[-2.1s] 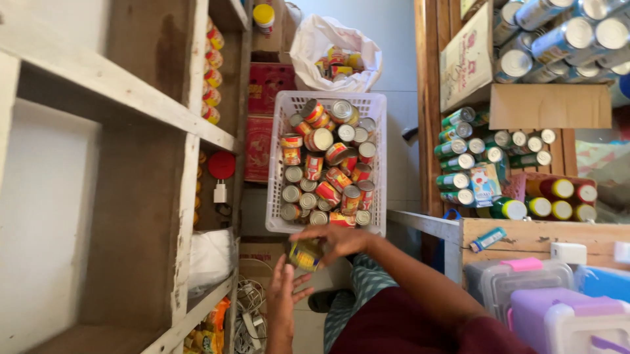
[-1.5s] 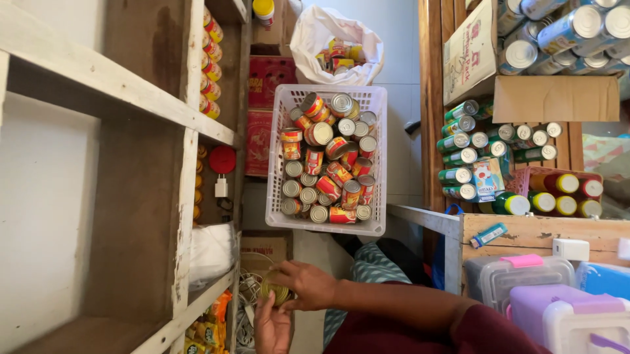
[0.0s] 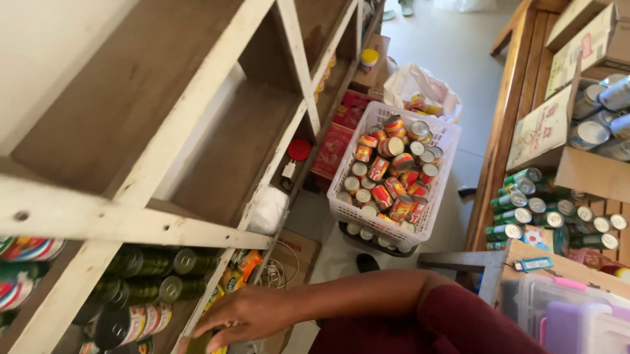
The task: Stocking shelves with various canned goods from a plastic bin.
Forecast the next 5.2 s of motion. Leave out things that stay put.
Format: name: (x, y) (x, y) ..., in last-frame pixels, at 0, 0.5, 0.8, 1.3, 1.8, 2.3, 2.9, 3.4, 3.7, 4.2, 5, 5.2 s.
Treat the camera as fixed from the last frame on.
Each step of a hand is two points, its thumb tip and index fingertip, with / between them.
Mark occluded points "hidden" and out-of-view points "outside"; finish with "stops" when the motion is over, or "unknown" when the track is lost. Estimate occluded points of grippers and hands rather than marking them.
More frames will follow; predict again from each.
flat gold can with yellow label: (204, 343) outside outside outside outside outside outside outside outside outside outside outside
right hand: (218, 347)/(199, 336) outside outside outside outside outside outside outside outside outside outside outside

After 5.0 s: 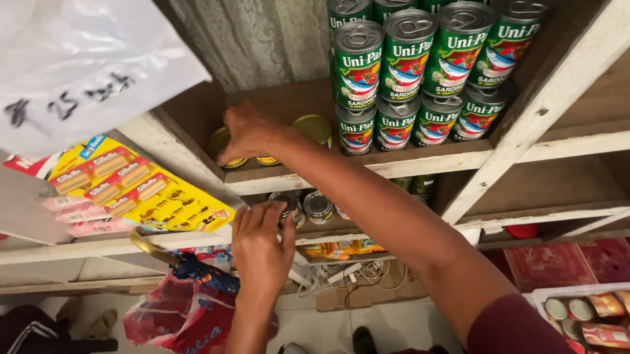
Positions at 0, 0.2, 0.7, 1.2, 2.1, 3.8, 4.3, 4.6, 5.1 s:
flat gold can with yellow label: (268, 157) (268, 157) (273, 148) (278, 134) (280, 143) hidden hidden hidden hidden
flat gold can with yellow label: (312, 132) (312, 132) (306, 153) (306, 138) (313, 150) hidden hidden hidden hidden
left hand: (289, 217)/(282, 203) (274, 206)/(270, 196) (271, 164)/(268, 122) (275, 148)/(273, 120) (272, 165)/(268, 137) (416, 340)/(421, 336) outside outside outside
right hand: (225, 161)/(243, 139) (230, 155)/(239, 126) (303, 147)/(297, 134) (308, 132)/(299, 123) (328, 149)/(298, 130) outside outside outside outside

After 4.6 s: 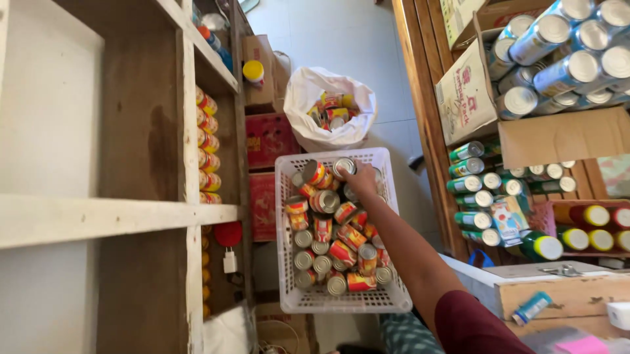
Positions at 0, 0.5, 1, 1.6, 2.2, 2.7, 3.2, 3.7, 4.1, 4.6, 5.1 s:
gold Reno liver spread can: hidden (334, 168) (334, 168) (331, 166) (311, 200) (300, 270) outside outside outside hidden hidden
wide silver-lidded can: (344, 169) (328, 199) (337, 237) stops
left hand: (326, 330)/(326, 323) (312, 248)/(311, 241) (338, 184)/(324, 166) (340, 175)/(322, 155) (307, 207)/(313, 196) (298, 279)/(298, 253) outside outside outside unknown
right hand: (339, 170)/(355, 159) (329, 203)/(333, 191) (337, 228)/(336, 215) (356, 190)/(354, 170) (354, 173)/(352, 159) (315, 276)/(301, 251) outside outside outside unknown

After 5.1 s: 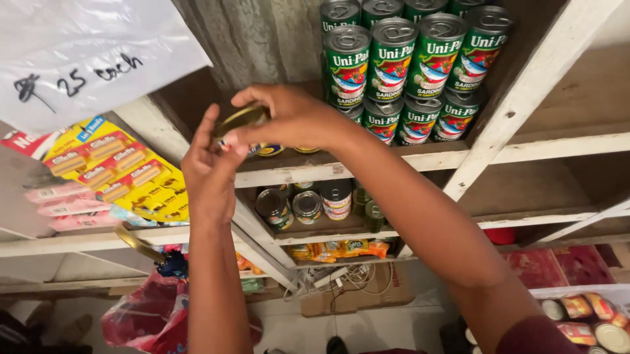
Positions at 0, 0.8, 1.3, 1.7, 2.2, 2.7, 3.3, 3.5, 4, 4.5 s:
gold Reno liver spread can: (243, 128) (229, 118) (228, 121) (227, 123) hidden hidden hidden hidden hidden hidden
left hand: (244, 146)/(218, 108) (257, 172)/(245, 145) (262, 169)/(249, 144) (262, 172)/(247, 146) (315, 194)/(319, 166) unknown
right hand: (234, 139)/(235, 104) (226, 129)/(229, 100) (228, 134)/(223, 103) (227, 136)/(220, 97) (278, 175)/(266, 145) (488, 286)/(491, 273) outside outside outside outside

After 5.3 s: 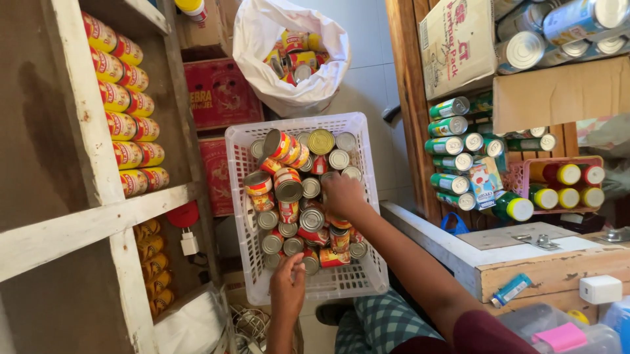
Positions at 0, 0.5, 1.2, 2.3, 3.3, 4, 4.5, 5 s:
gold Reno liver spread can: (321, 142) (321, 142) (321, 142) (336, 133) (291, 283) (278, 316) outside outside
short red and orange can: (278, 145) (285, 138) (296, 234) (293, 225) stops
left hand: (302, 266)/(302, 255) (301, 270)/(300, 260) (303, 274)/(301, 262) (302, 269)/(300, 257) (299, 300)/(279, 272) (286, 324)/(269, 299) outside/(257, 337) outside
right hand: (324, 202)/(324, 181) (284, 153)/(295, 125) (300, 254)/(296, 215) (327, 147)/(342, 131) (306, 285)/(303, 270) (338, 253)/(333, 243) outside/(276, 347) outside

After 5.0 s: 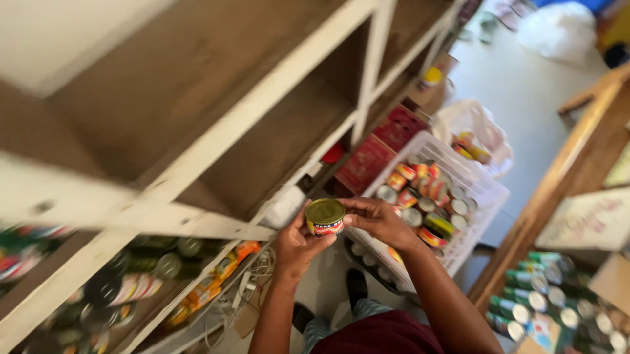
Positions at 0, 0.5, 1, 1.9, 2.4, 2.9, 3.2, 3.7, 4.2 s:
gold Reno liver spread can: (325, 216) (185, 304) outside outside outside outside outside hidden hidden
left hand: (332, 240)/(313, 202) (221, 316)/(175, 268) outside outside outside outside outside (228, 326)/(219, 300) (348, 301)/(350, 286)
right hand: (345, 221)/(335, 204) (227, 291)/(211, 262) outside outside outside outside outside (234, 308)/(235, 298) (402, 258)/(407, 253)

